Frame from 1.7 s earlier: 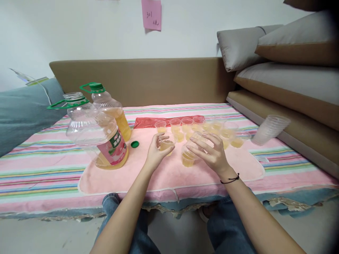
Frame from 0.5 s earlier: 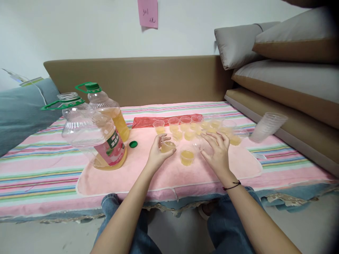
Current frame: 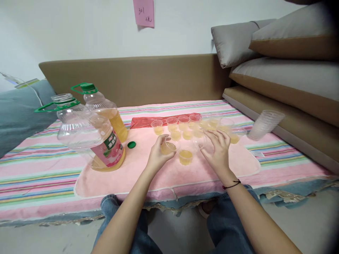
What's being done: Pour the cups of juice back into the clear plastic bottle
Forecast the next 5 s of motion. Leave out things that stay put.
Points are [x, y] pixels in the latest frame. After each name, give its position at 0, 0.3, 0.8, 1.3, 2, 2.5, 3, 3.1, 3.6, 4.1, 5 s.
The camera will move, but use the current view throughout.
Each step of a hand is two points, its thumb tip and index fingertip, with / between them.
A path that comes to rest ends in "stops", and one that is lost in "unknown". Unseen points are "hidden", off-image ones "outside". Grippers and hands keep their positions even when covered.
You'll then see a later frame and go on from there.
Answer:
clear plastic cup: [167, 147] [169, 148] [171, 148] [172, 148] [174, 147] [173, 147] [174, 147] [174, 147] [175, 145] [178, 144] [179, 143]
left hand: [175, 152]/[169, 136] [175, 153]/[171, 137] [172, 153]/[172, 137] [171, 153]/[174, 136] [173, 152]/[175, 135] [172, 152]/[176, 136] [172, 152]/[175, 136] [172, 152]/[175, 135] [174, 149]/[176, 133] [177, 148]/[180, 132] [178, 148]/[181, 131]
right hand: [204, 145]/[202, 132] [204, 145]/[203, 132] [203, 144]/[203, 132] [203, 145]/[202, 132] [201, 146]/[201, 131] [197, 148]/[201, 137] [197, 150]/[198, 137] stops

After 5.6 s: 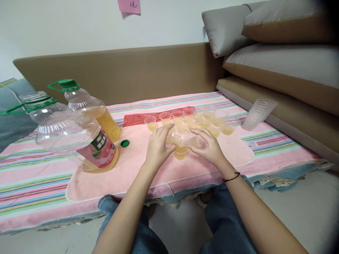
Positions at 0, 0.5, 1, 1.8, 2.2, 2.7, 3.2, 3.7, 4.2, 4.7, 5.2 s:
clear plastic cup: [172, 139] [172, 139] [172, 139] [172, 139] [172, 138] [172, 138] [172, 138] [173, 138] [170, 138] [164, 140] [157, 140]
clear plastic cup: [194, 140] [194, 141] [194, 140] [193, 141] [193, 141] [192, 141] [193, 140] [194, 140] [195, 139] [199, 138] [211, 133]
left hand: [171, 144]/[174, 126] [171, 144]/[174, 126] [172, 143]/[174, 126] [171, 144]/[175, 126] [171, 144]/[175, 126] [171, 144]/[176, 126] [172, 143]/[176, 126] [172, 143]/[176, 126] [172, 143]/[169, 125] [174, 143]/[165, 128] [169, 142]/[157, 130]
right hand: [189, 145]/[188, 130] [190, 146]/[189, 131] [190, 146]/[188, 131] [190, 146]/[188, 131] [190, 146]/[187, 131] [190, 147]/[187, 131] [190, 146]/[190, 131] [191, 146]/[192, 130] [189, 145]/[194, 127] [190, 143]/[197, 126] [202, 136]/[209, 125]

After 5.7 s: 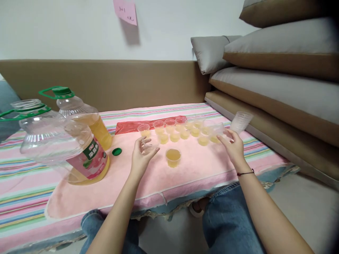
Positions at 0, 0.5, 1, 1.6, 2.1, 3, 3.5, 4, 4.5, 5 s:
clear plastic cup: [148, 148] [149, 147] [147, 147] [144, 147] [144, 147] [144, 144] [157, 152] [220, 175] [217, 132] [216, 128]
clear plastic cup: [220, 132] [210, 129] [206, 129] [217, 127] [248, 135] stops
left hand: [160, 148]/[147, 138] [160, 148]/[148, 137] [158, 148]/[146, 137] [156, 148]/[143, 137] [157, 147]/[143, 136] [154, 146]/[141, 134] [170, 155]/[154, 139] [235, 199]/[197, 144] [155, 142]/[144, 134] [153, 144]/[140, 135]
right hand: [217, 136]/[222, 130] [211, 132]/[207, 124] [212, 125]/[202, 128] [218, 130]/[213, 123] [244, 138]/[248, 137] [245, 137]/[249, 136] [218, 173]/[221, 154] [220, 178]/[221, 157] [217, 137]/[220, 129] [216, 133]/[220, 124]

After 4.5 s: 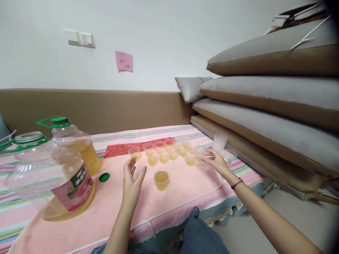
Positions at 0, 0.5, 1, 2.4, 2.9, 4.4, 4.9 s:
clear plastic cup: [202, 154] [201, 150] [196, 148] [225, 129] [220, 133] [220, 138] hidden
left hand: [145, 166]/[135, 159] [143, 168]/[132, 160] [147, 170]/[136, 161] [147, 171]/[133, 159] [142, 168]/[130, 160] [142, 167]/[132, 160] [140, 172]/[142, 174]
right hand: [201, 158]/[204, 151] [201, 154]/[203, 147] [198, 149]/[194, 140] [222, 133]/[226, 129] [222, 134]/[226, 131] [220, 136]/[222, 132] [161, 189]/[164, 172]

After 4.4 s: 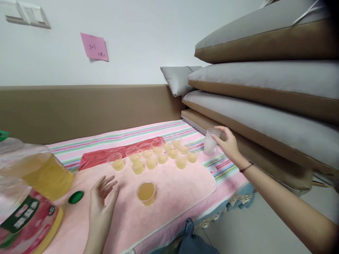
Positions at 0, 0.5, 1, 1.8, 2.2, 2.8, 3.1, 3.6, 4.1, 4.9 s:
clear plastic cup: [147, 193] [148, 197] [135, 197] outside outside outside outside outside outside outside
uncapped clear bottle with pink label: [24, 217] [24, 217] [24, 217] outside outside outside outside outside outside outside
left hand: [119, 185]/[107, 177] [115, 194]/[119, 194] [72, 221]/[84, 218] outside outside outside outside outside outside outside
right hand: [211, 136]/[214, 131] [144, 210]/[150, 184] [123, 208]/[133, 183] outside outside outside outside outside outside outside

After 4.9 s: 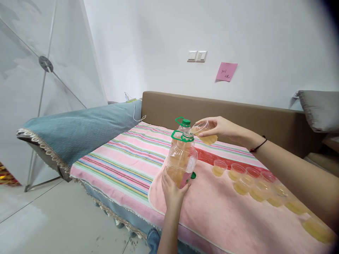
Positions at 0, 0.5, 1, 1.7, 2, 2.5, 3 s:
clear plastic cup: [205, 131] [205, 130] [204, 128] [203, 127] [202, 125] [198, 124] [189, 124]
right hand: [198, 136]/[194, 127] [199, 135]/[193, 126] [198, 134]/[192, 126] [197, 134]/[190, 127] [195, 134]/[190, 128] [195, 134]/[186, 126] [189, 134]/[180, 128]

